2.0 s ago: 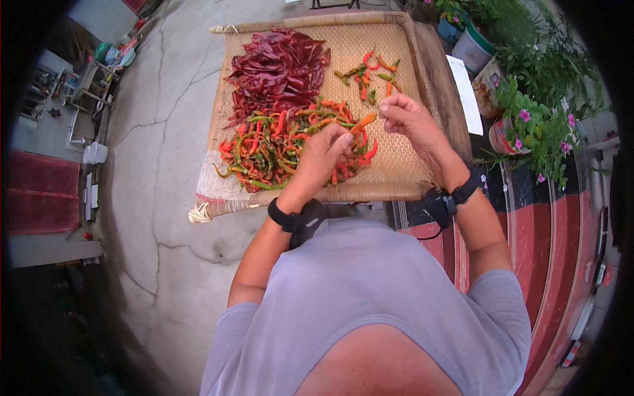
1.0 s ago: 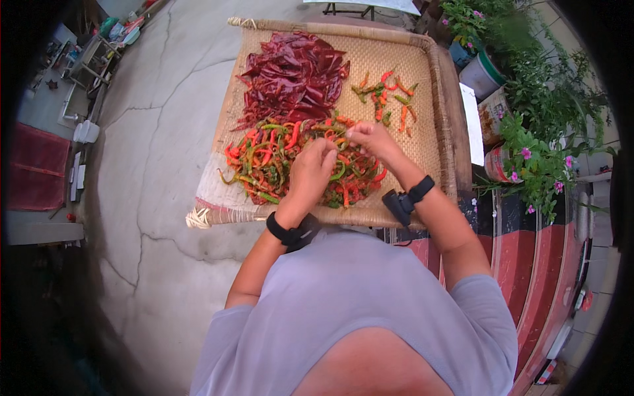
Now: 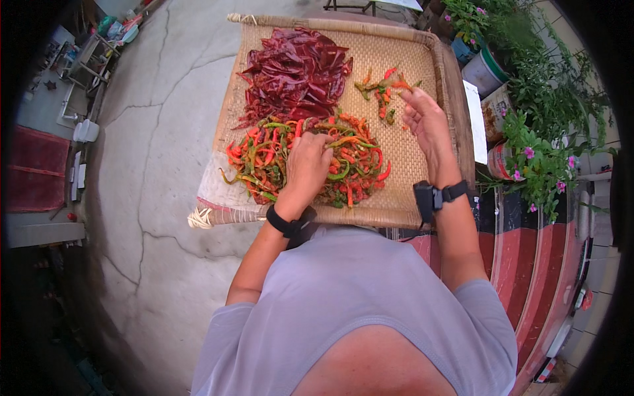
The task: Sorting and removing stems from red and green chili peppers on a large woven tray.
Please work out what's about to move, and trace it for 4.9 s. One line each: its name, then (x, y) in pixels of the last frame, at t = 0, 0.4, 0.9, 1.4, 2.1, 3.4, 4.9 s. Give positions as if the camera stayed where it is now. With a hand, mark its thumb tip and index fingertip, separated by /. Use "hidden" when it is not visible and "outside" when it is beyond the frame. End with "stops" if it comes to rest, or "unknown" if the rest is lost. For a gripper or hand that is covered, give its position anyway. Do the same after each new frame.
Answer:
bright red chili: hidden (349, 137) (345, 132) (351, 138) (328, 147) (405, 76) (405, 76)
left hand: (331, 149)/(330, 139) (327, 151)/(323, 148) (344, 150)/(341, 141) (338, 151)/(333, 148) (317, 149)/(317, 158) (298, 144)/(296, 136) (301, 151)/(304, 150)
right hand: (410, 97)/(403, 99) (351, 145)/(348, 128) (358, 135)/(352, 128) (353, 161)/(343, 154) (344, 138)/(340, 138) (332, 135)/(322, 124) (389, 108)/(384, 109)

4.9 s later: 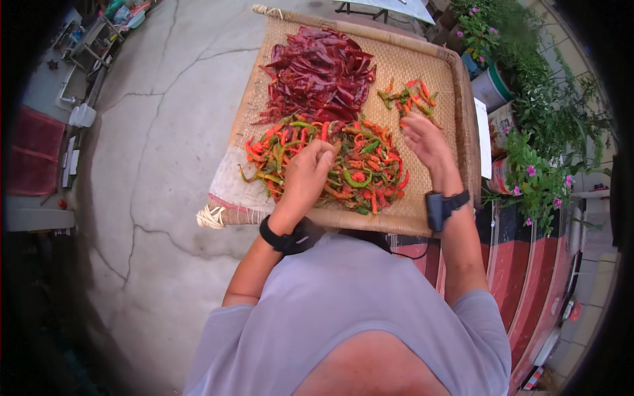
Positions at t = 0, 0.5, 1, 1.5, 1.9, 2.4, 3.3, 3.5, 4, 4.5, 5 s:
long green-orange chili: hidden (358, 123) (369, 148) (405, 111) hidden hidden hidden hidden hidden hidden hidden
dark green chili: (369, 148) (369, 148) (369, 148) (369, 148) (369, 156) (333, 139) (437, 103) hidden hidden hidden hidden
left hand: (330, 154)/(331, 153) (334, 157)/(334, 152) (361, 152)/(359, 154) (348, 149)/(350, 148) (354, 161)/(353, 152) (346, 148)/(346, 141) (333, 155)/(328, 155) (336, 161)/(331, 160) (340, 164)/(336, 165) (383, 167)/(383, 156) (367, 159)/(364, 174)
right hand: (411, 119)/(406, 119) (360, 127)/(358, 118) (376, 140)/(365, 146) (441, 108)/(430, 109) (368, 149)/(369, 149) (362, 165)/(355, 165) (437, 115)/(423, 119) (386, 128)/(382, 128) (358, 140)/(354, 129) (396, 130)/(380, 127) (399, 141)/(389, 145)

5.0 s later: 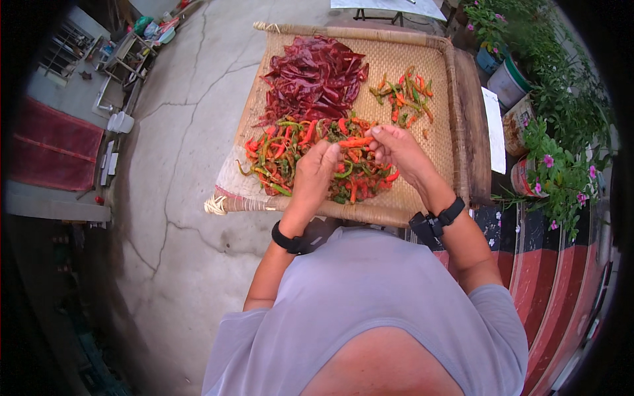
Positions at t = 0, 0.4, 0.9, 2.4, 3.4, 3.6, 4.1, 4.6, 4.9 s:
orange-red chili: (355, 143) (321, 137) (359, 142) hidden hidden hidden hidden hidden hidden
short red chili: hidden hidden hidden (340, 142) (378, 73) stops
wrinkled orange chili: hidden hidden hidden hidden hidden (363, 127) (346, 139) (342, 159) (353, 150)
left hand: (335, 147)/(337, 163) (301, 123)/(313, 137) (351, 153)/(351, 156) (336, 144)/(341, 147) (337, 154)/(340, 154) (335, 158)/(337, 159) (342, 142)/(342, 136) (345, 162)/(348, 156) (345, 169)/(350, 168)
right hand: (374, 130)/(367, 135) (357, 151)/(355, 157) (375, 127)/(371, 131) (348, 126)/(345, 126) (376, 115)/(378, 111) (364, 131)/(372, 124) (351, 140)/(349, 146) (341, 149)/(339, 148) (367, 130)/(365, 133)

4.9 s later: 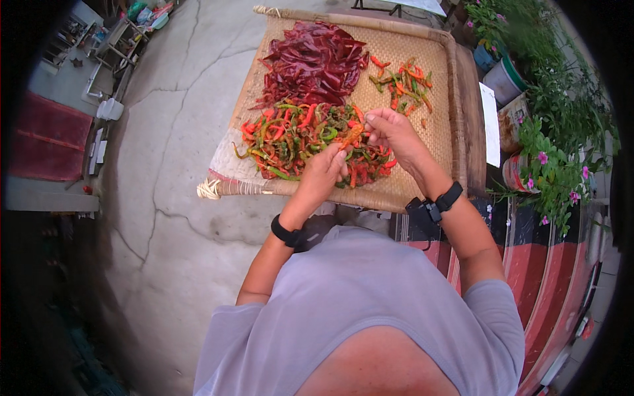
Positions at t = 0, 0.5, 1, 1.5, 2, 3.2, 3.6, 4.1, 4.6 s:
wrinkled orange chili: (352, 136) (410, 69) hidden hidden hidden hidden hidden hidden hidden
plump red-orange chili: hidden hidden (371, 132) (360, 145) (416, 102) hidden hidden hidden hidden
long red chili: hidden hidden hidden hidden (381, 135) (406, 71) hidden hidden hidden
tapered red chili: hidden hidden hidden hidden hidden hidden (384, 123) (356, 130) (388, 99)
left hand: (346, 154)/(350, 153) (337, 154)/(343, 154) (339, 149)/(341, 134) (349, 144)/(358, 149) (348, 134)/(350, 132) (336, 133)/(342, 127) (331, 141)/(337, 136) (356, 142)/(358, 130) (325, 138)/(331, 131)
right hand: (369, 116)/(366, 119) (390, 112)/(390, 117) (375, 142)/(385, 131) (371, 142)/(366, 144) (431, 107)/(430, 100) (418, 90)/(416, 93) (385, 114)/(386, 113) (366, 109)/(368, 112) (408, 94)/(405, 95)

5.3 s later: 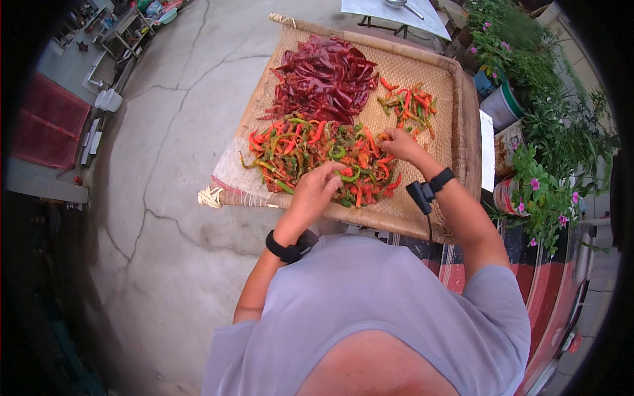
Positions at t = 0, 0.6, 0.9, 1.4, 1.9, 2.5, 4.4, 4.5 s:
small orange chili: (383, 138) (380, 153) (382, 159) hidden hidden hidden hidden hidden
small red chili: hidden hidden hidden (375, 141) (370, 138) (371, 153) (414, 132) (414, 132)
left hand: (339, 180)/(342, 170) (371, 152)/(370, 154) (349, 145)/(343, 154) (360, 156)/(361, 154) (356, 152)/(357, 150) (364, 163)/(366, 154) (329, 88)/(320, 90) (323, 84)/(316, 83)
right hand: (380, 145)/(383, 143) (382, 161)/(379, 172) (390, 162)/(387, 178) (382, 150)/(388, 147) (373, 151)/(381, 147) (377, 154)/(379, 157) (389, 153)/(395, 146) (384, 153)/(391, 147)

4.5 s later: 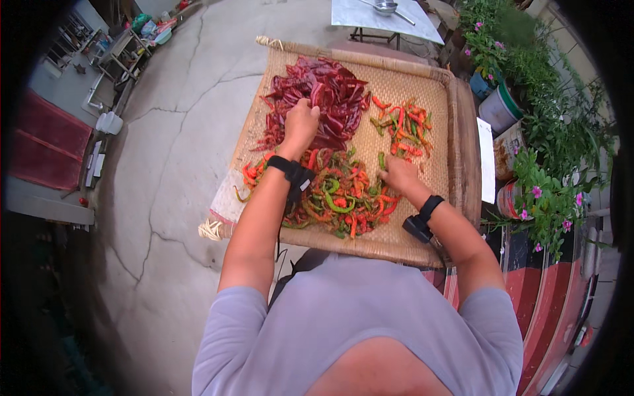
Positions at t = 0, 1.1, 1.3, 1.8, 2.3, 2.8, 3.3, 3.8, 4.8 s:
light green chili: (381, 160) (349, 138) (378, 139) stops
long thin orange chili: hidden (392, 188) (398, 175) (398, 158) hidden hidden hidden hidden hidden
left hand: (317, 108)/(309, 107) (348, 141)/(346, 130) (393, 176)/(387, 144) (359, 182)/(364, 174) (316, 223)/(324, 214) (300, 235)/(306, 224) (279, 206)/(281, 206) (236, 186)/(238, 187) (260, 206)/(267, 192)
right hand: (382, 173)/(389, 166) (398, 172)/(389, 174) (421, 156)/(405, 156) (435, 158)/(424, 156) (385, 206)/(386, 193) (408, 182)/(412, 178) (301, 216)/(308, 214) (373, 175)/(375, 179) (270, 209)/(274, 199)

